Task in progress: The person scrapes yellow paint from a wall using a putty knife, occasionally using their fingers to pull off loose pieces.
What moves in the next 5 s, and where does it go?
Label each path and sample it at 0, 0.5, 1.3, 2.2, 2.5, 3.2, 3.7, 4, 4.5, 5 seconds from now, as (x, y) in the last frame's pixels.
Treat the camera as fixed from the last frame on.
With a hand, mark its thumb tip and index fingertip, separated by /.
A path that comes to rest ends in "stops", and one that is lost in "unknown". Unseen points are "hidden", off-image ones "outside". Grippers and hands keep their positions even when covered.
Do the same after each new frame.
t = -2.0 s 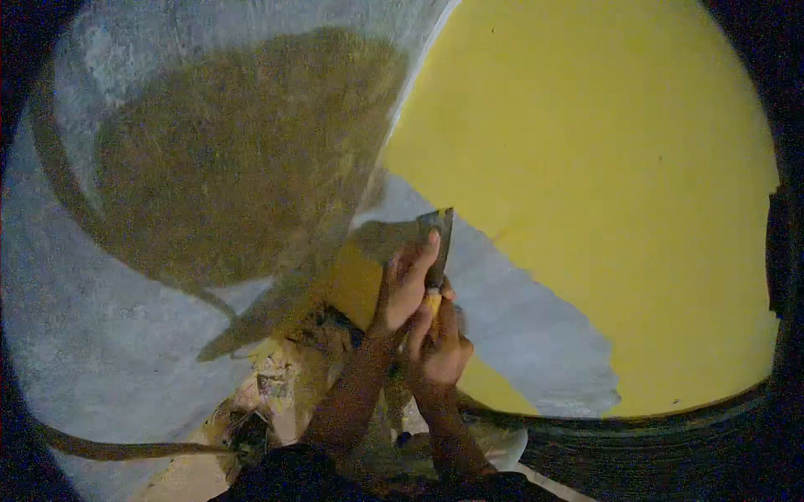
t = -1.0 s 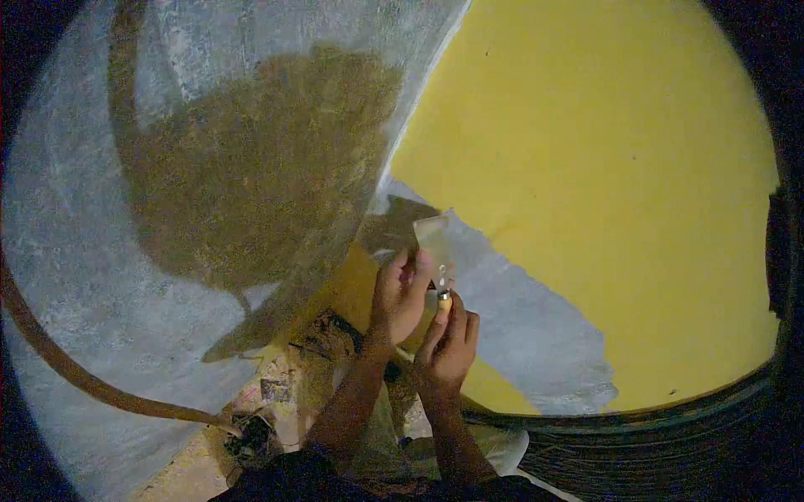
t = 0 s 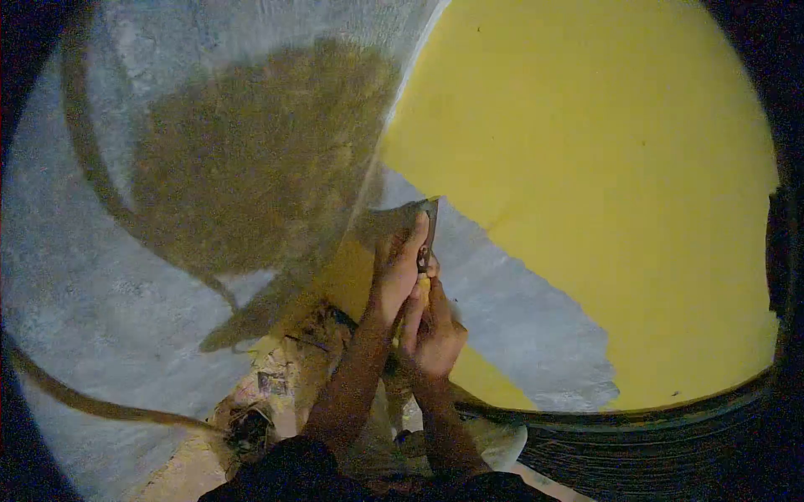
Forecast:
putty knife with yellow handle: (425, 257) (431, 253) (440, 240) (428, 227) (435, 245) (440, 238) (440, 242) (435, 242) (445, 243) (436, 241)
left hand: (423, 220)/(426, 256) (433, 211)/(432, 244) (429, 212)/(445, 248) (423, 197)/(432, 230) (433, 216)/(436, 249) (436, 199)/(441, 242) (416, 216)/(432, 237) (431, 218)/(441, 236) (430, 211)/(437, 230) (427, 200)/(431, 236)
right hand: (422, 292)/(437, 275) (426, 285)/(442, 263) (441, 274)/(451, 257) (432, 259)/(441, 246) (438, 275)/(448, 261) (442, 270)/(454, 251) (442, 279)/(454, 257) (444, 284)/(463, 265) (447, 274)/(453, 276) (436, 265)/(439, 269)

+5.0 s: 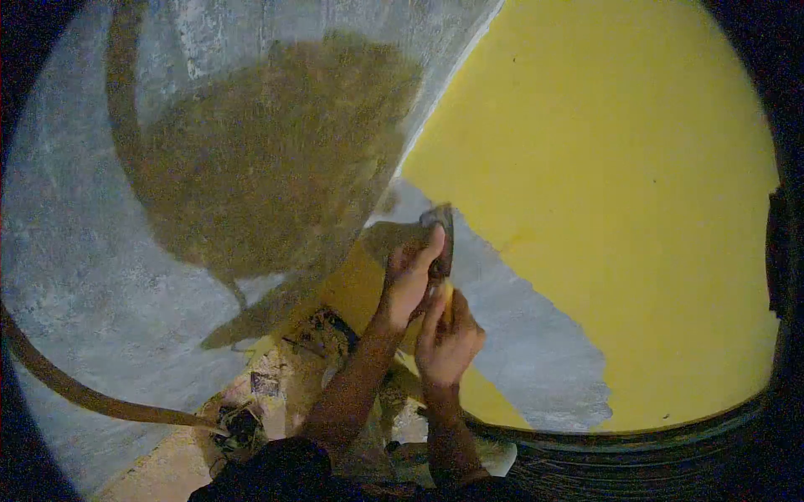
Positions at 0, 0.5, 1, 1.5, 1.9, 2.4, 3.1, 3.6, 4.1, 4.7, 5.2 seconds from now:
putty knife with yellow handle: (442, 266) (441, 269) (442, 237) (443, 273) (447, 250) (452, 267) (454, 260) (431, 218) (468, 257) (449, 249) (449, 238)
left hand: (437, 225)/(437, 260) (440, 238)/(438, 266) (430, 203)/(438, 232) (441, 238)/(440, 267) (447, 213)/(442, 254) (450, 221)/(449, 260) (451, 223)/(453, 251) (422, 183)/(428, 213) (463, 211)/(454, 250) (441, 206)/(442, 240) (441, 196)/(442, 225)
right hand: (441, 290)/(442, 293) (438, 298)/(440, 302) (447, 266)/(448, 266) (443, 299)/(442, 302) (450, 278)/(448, 281) (452, 292)/(449, 302) (458, 284)/(455, 296) (439, 241)/(439, 256) (469, 280)/(464, 293) (454, 264)/(453, 277) (450, 255)/(448, 270)

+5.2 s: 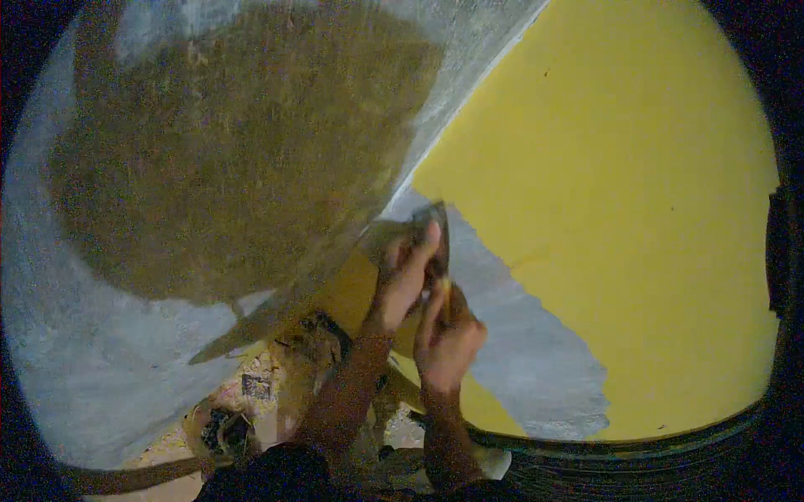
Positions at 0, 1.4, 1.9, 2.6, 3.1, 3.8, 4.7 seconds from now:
putty knife with yellow handle: (438, 264) (448, 276) (446, 270) (439, 266) (455, 276) (455, 282) (443, 274)
left hand: (432, 221)/(432, 247) (451, 239)/(451, 277) (459, 227)/(453, 267) (434, 221)/(441, 255) (450, 241)/(452, 264) (447, 239)/(454, 262) (449, 234)/(443, 257)
right hand: (439, 283)/(437, 294) (446, 308)/(444, 312) (448, 300)/(442, 311) (443, 291)/(441, 300) (461, 305)/(458, 320) (455, 309)/(454, 320) (447, 299)/(442, 310)

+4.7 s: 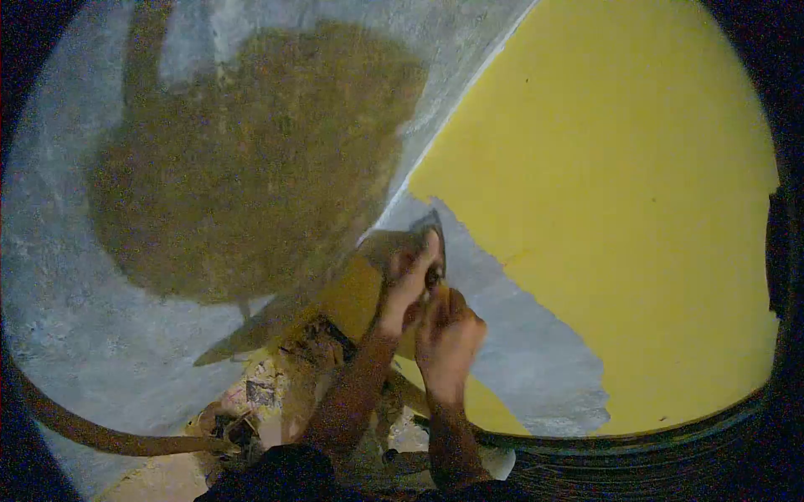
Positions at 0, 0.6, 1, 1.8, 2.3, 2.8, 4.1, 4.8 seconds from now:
putty knife with yellow handle: (435, 269) (458, 272) (439, 260) (430, 259) (421, 238) (428, 235) (434, 227) (485, 363)
left hand: (438, 232)/(434, 254) (449, 231)/(448, 252) (435, 221)/(434, 248) (427, 224)/(428, 254) (418, 206)/(419, 233) (419, 202)/(422, 233) (421, 196)/(425, 218) (503, 340)/(488, 341)
right hand: (438, 290)/(434, 301) (468, 291)/(463, 306) (448, 281)/(444, 296) (435, 284)/(431, 297) (423, 266)/(422, 279) (430, 260)/(428, 277) (447, 254)/(439, 263) (479, 395)/(469, 384)

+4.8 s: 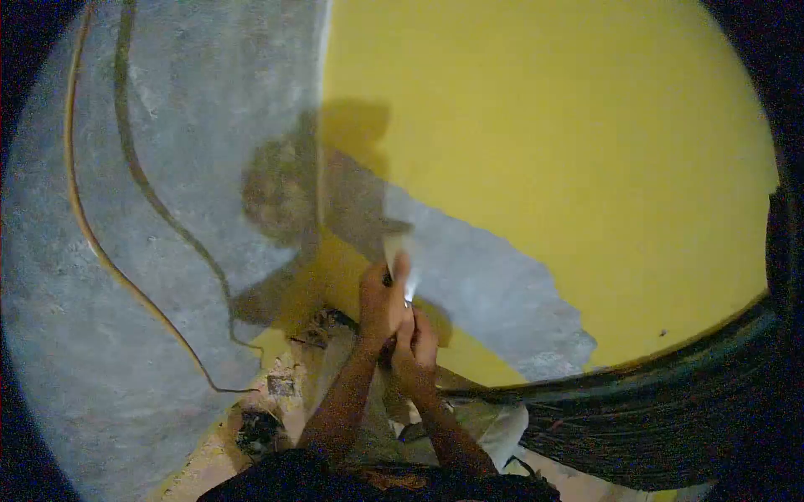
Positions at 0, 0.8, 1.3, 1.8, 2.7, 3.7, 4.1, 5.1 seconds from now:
putty knife with yellow handle: (403, 285) (539, 380) (523, 380) (547, 379) (530, 381) (552, 382) (555, 392) (536, 389)
left hand: (403, 255)/(405, 266) (551, 376)/(545, 383) (533, 371)/(519, 384) (556, 369)/(545, 381) (548, 381)/(532, 386) (560, 376)/(546, 386) (562, 383)/(556, 395) (546, 385)/(540, 394)
right hand: (404, 316)/(401, 310) (524, 401)/(519, 393) (514, 397)/(514, 386) (542, 395)/(539, 385) (515, 399)/(509, 385) (550, 399)/(542, 388) (554, 409)/(547, 402) (523, 409)/(519, 398)

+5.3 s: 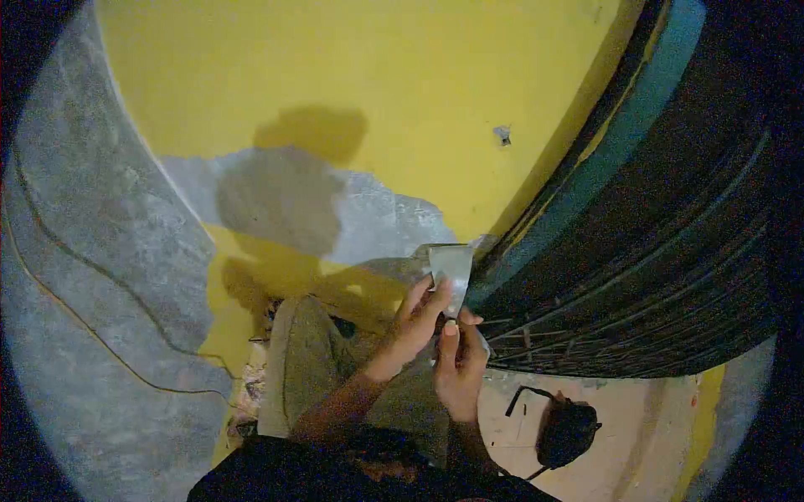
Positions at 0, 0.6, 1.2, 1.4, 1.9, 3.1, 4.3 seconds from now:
putty knife with yellow handle: (451, 297) (463, 297) (435, 293) (435, 291) (425, 291) (443, 266) (432, 292)
left hand: (442, 284)/(445, 290) (457, 275)/(466, 298) (435, 277)/(434, 295) (433, 280)/(432, 295) (426, 279)/(430, 303) (448, 252)/(439, 272) (436, 276)/(438, 289)
right hand: (449, 326)/(451, 311) (468, 323)/(470, 317) (423, 320)/(430, 303) (428, 324)/(433, 307) (426, 311)/(414, 306) (440, 292)/(431, 282) (429, 316)/(417, 315)

